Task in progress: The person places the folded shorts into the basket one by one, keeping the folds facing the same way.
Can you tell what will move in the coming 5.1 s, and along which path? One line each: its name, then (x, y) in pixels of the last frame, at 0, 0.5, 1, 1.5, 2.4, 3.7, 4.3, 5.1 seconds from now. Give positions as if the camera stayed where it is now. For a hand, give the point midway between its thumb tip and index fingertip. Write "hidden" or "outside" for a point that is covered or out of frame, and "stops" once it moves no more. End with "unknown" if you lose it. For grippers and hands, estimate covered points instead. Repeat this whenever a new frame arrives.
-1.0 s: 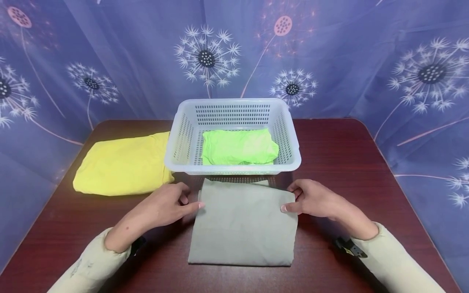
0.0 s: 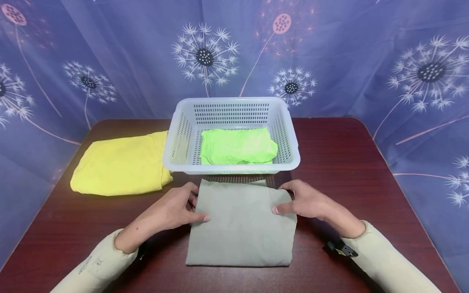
left hand: (205, 208) (205, 206) (206, 207) (207, 206) (211, 207) (215, 214) stops

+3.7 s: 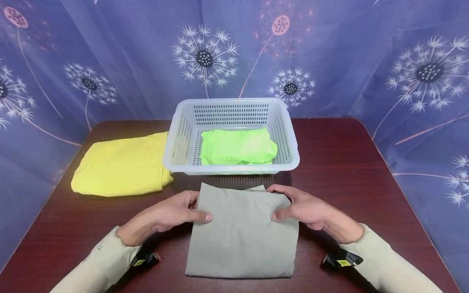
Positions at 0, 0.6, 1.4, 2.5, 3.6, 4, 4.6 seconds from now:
folded grey shorts: (243, 231) (243, 232) (243, 232) (243, 231) (244, 219) (244, 213) (245, 200)
left hand: (215, 214) (217, 215) (216, 214) (213, 212) (212, 199) (212, 194) (213, 182)
right hand: (270, 207) (272, 211) (273, 211) (274, 210) (276, 196) (278, 191) (279, 178)

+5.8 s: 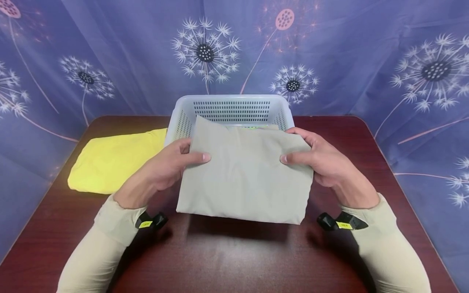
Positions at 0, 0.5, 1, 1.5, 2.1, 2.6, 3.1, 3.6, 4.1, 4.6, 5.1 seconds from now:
folded grey shorts: (247, 173) (247, 161) (246, 151) (245, 142) (244, 130) (243, 130) (242, 127) (241, 128) (238, 132) (238, 137) (237, 138)
left hand: (215, 153) (217, 142) (219, 139) (218, 131) (216, 122) (215, 119) (211, 117) (212, 116) (210, 118) (207, 125) (207, 127)
right hand: (282, 151) (282, 139) (281, 130) (280, 123) (281, 120) (278, 126) (275, 122) (273, 122) (268, 123) (268, 126) (268, 127)

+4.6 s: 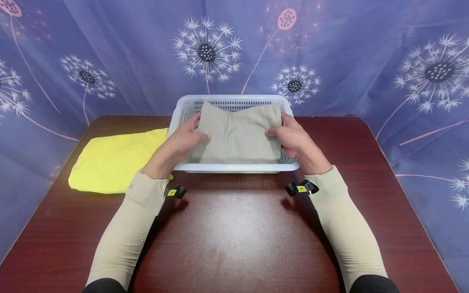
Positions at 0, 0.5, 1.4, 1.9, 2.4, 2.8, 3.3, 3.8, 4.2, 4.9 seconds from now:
left hand: (208, 125) (208, 127) (210, 132) (209, 132) (205, 131) (203, 132) (199, 134) (197, 139) (196, 144) (186, 149)
right hand: (269, 126) (269, 128) (275, 129) (275, 128) (276, 125) (275, 129) (277, 137) (278, 145) (281, 151) (283, 163)

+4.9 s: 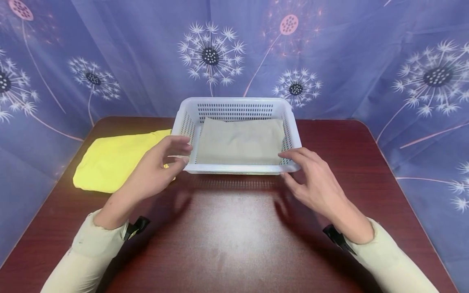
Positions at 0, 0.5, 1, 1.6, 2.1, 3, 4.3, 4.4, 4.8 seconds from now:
left hand: (190, 150) (179, 147) (159, 143) (151, 143) (158, 149) (156, 151) (157, 156) stops

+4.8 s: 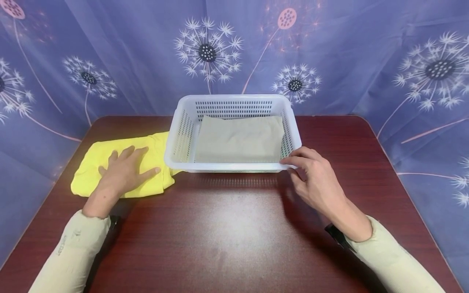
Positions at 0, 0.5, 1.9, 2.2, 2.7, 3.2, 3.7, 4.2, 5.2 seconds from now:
folded yellow shorts: (124, 166) (124, 169) (124, 178) (125, 180) (125, 186) (125, 191) (125, 194) (125, 197) (125, 204)
left hand: (155, 157) (155, 161) (156, 169) (156, 171) (157, 176) (157, 181) (157, 186) (157, 191) (157, 198)

